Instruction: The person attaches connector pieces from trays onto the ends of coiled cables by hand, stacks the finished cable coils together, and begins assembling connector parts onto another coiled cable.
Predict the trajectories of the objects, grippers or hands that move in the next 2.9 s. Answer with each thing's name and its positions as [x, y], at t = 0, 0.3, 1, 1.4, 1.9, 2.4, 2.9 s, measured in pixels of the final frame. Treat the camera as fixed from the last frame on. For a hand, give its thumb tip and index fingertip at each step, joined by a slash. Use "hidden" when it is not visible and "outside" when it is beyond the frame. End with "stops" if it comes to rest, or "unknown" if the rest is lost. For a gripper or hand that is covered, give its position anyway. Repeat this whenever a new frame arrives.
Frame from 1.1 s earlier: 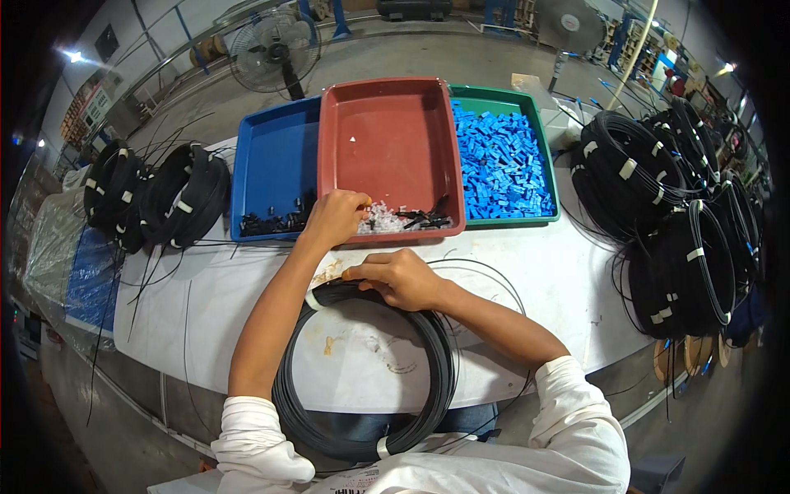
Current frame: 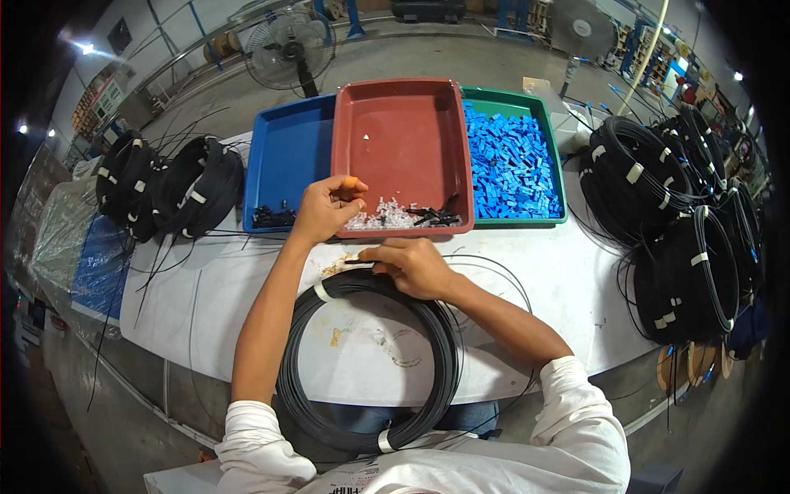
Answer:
coiled black cable: [368, 361] [365, 364] [367, 364] [373, 361] [370, 360] [381, 352] [376, 346]
small white connector piece: [342, 201] [334, 224] [347, 245] [357, 251] [352, 254] hidden hidden
left hand: [362, 205]/[364, 191] [334, 231]/[325, 209] [348, 248]/[334, 236] [334, 252]/[337, 247] [334, 256]/[329, 244] [327, 280]/[326, 273] [373, 243]/[364, 217]
right hand: [381, 269]/[365, 256] [400, 241]/[385, 225] [398, 256]/[378, 240] [384, 263]/[371, 247] [371, 264]/[365, 251] [385, 282]/[372, 267] [379, 277]/[373, 264]

